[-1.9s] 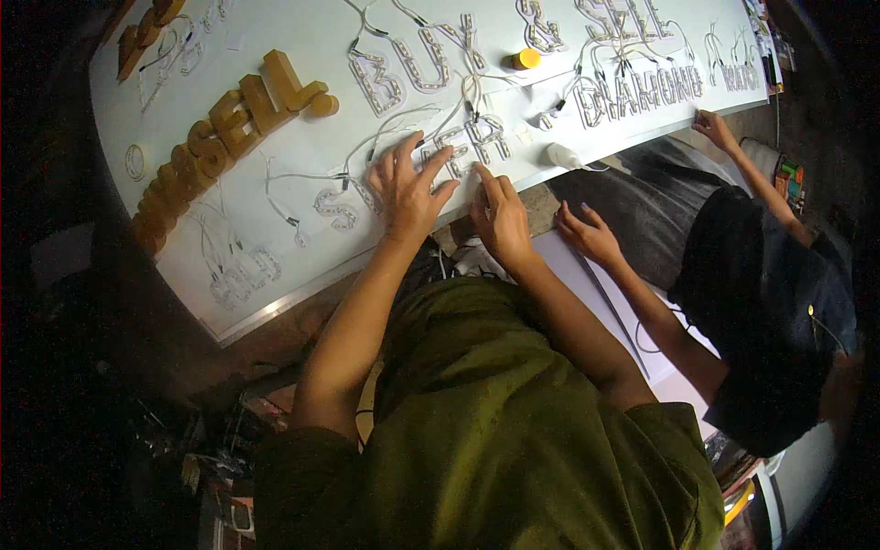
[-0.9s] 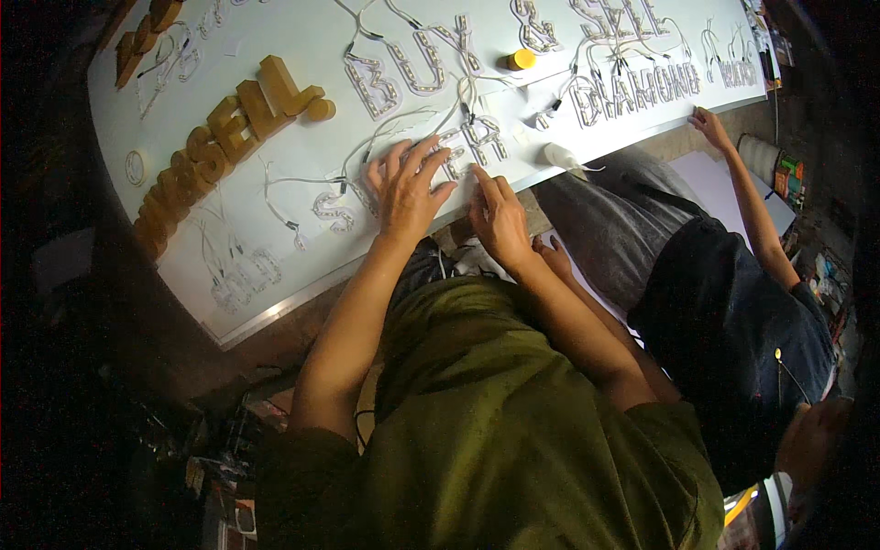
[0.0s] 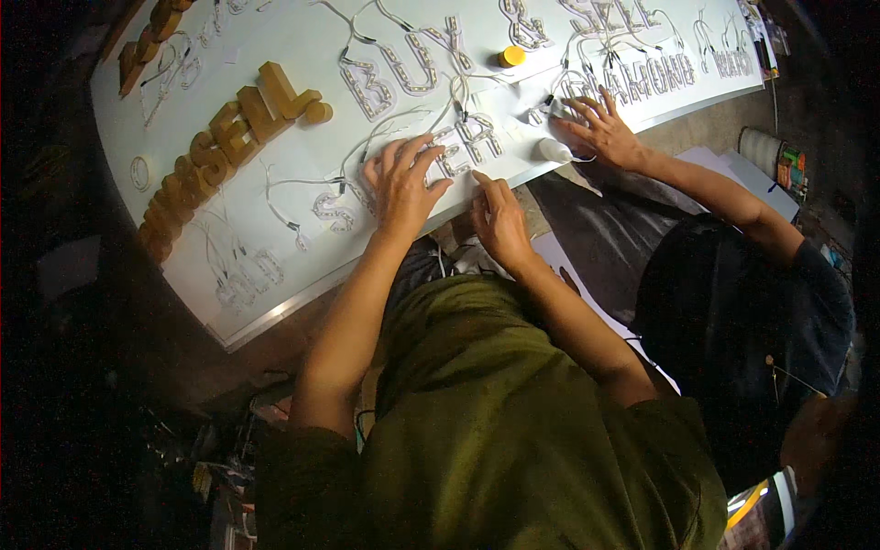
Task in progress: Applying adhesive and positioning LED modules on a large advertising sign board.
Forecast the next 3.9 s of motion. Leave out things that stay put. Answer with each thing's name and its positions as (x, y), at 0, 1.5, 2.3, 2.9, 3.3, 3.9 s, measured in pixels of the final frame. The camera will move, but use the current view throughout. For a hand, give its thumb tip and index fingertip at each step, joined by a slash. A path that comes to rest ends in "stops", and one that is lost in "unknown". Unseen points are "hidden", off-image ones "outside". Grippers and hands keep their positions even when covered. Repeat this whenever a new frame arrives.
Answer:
right hand: (479, 206)/(478, 171) (504, 198)/(512, 188) (473, 202)/(475, 168) stops

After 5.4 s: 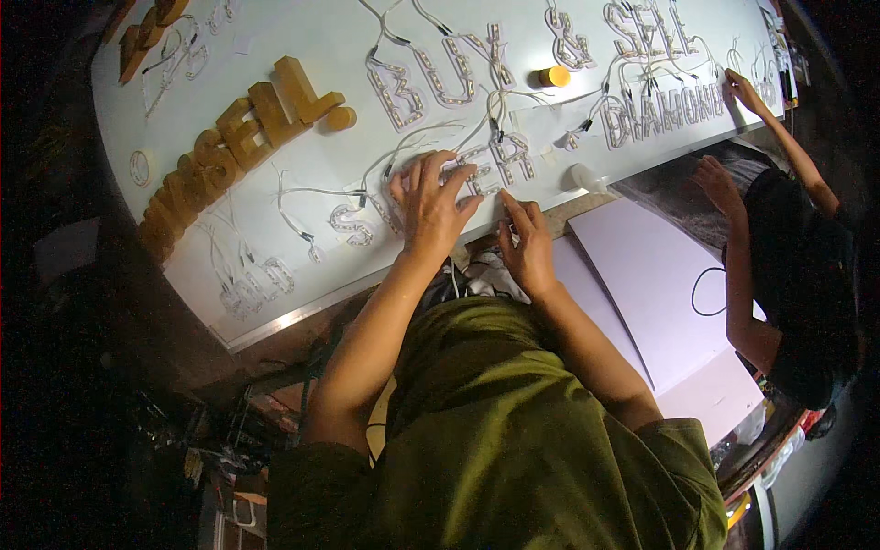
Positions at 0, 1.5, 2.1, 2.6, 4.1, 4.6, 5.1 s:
small white glue bottle with thin nozzle: (586, 179) (586, 179) (575, 187) (571, 246) (553, 227) (561, 227) (567, 225)
right hand: (505, 230)/(504, 192) (574, 205)/(597, 191) (566, 189)/(582, 169) (563, 248)/(567, 226) (546, 232)/(550, 209) (553, 232)/(558, 209) (560, 230)/(563, 206)

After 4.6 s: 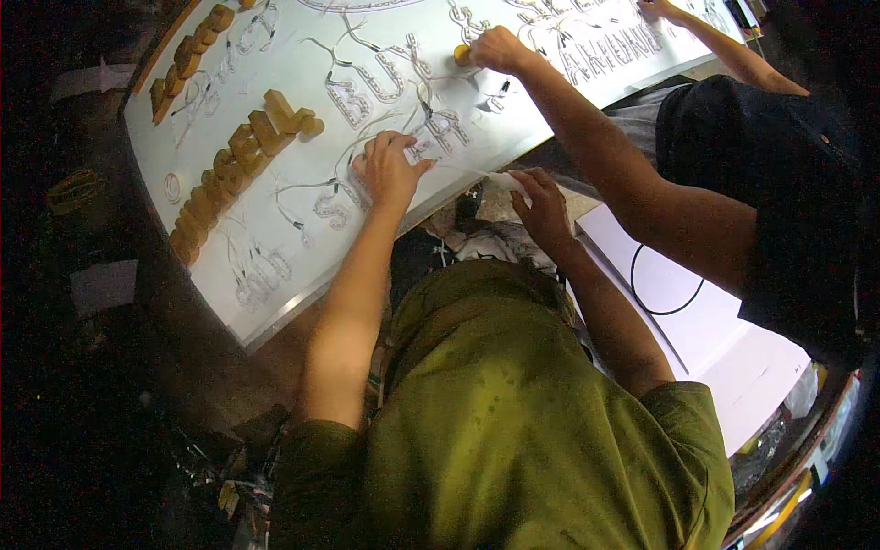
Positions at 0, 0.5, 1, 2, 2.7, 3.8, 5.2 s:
small white glue bottle with thin nozzle: (509, 181) (515, 180) (528, 173) (501, 140) stops
left hand: (429, 165)/(413, 143) (429, 165)/(413, 143) (429, 165)/(414, 143) (430, 165)/(414, 145) (432, 163)/(417, 142) (335, 258)/(324, 244) (387, 156)/(381, 139)
right hand: (514, 196)/(512, 173) (522, 193)/(519, 170) (521, 187)/(526, 165) (505, 172)/(518, 156) (464, 190)/(443, 164) (469, 190)/(450, 158) (478, 243)/(478, 226)

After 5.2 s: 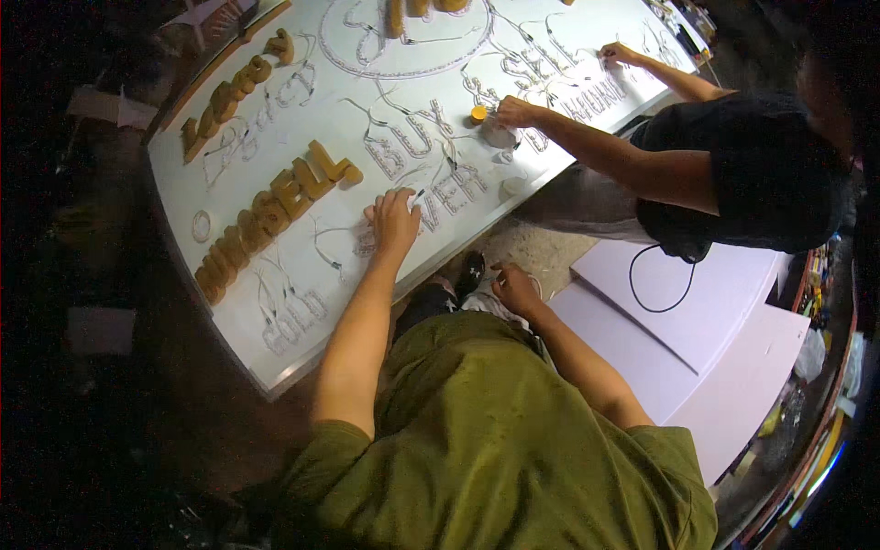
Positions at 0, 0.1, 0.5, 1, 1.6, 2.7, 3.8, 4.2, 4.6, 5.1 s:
left hand: (415, 207)/(410, 192) (422, 202)/(417, 187) (432, 201)/(428, 189) (416, 201)/(411, 196) (420, 196)/(419, 194) (415, 206)/(417, 190) (422, 246)/(420, 220) stops
right hand: (494, 284)/(493, 269) (491, 278)/(491, 264) (468, 259)/(468, 249) (447, 250)/(453, 233) (439, 220)/(445, 203) (443, 239)/(452, 224) stops

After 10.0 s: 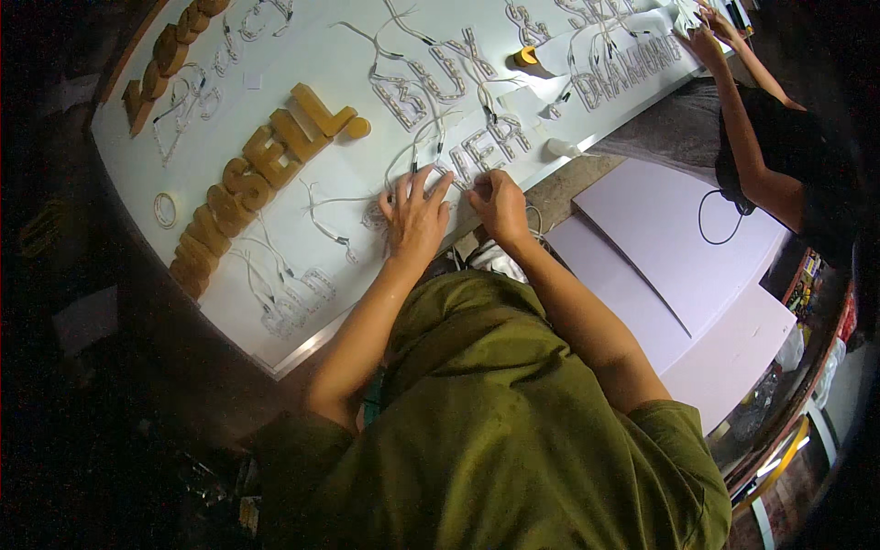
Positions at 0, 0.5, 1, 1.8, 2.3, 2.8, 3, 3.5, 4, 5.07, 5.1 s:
small white glue bottle with thin nozzle: (560, 148) (560, 148) (560, 148) (560, 148) (557, 147) (547, 204) (544, 204) (540, 199) stops
left hand: (444, 206)/(448, 175) (443, 202)/(447, 175) (447, 203)/(459, 172) (436, 201)/(460, 175) (423, 201)/(454, 175) (416, 193)/(457, 171) stops
right hand: (468, 194)/(482, 185) (468, 195)/(481, 186) (468, 194)/(482, 185) (551, 174)/(570, 166) (542, 150)/(556, 127) (542, 209)/(540, 179) (544, 209)/(540, 188) (540, 201)/(535, 180) (537, 199)/(530, 179) (544, 198)/(539, 177) (544, 198)/(539, 177)

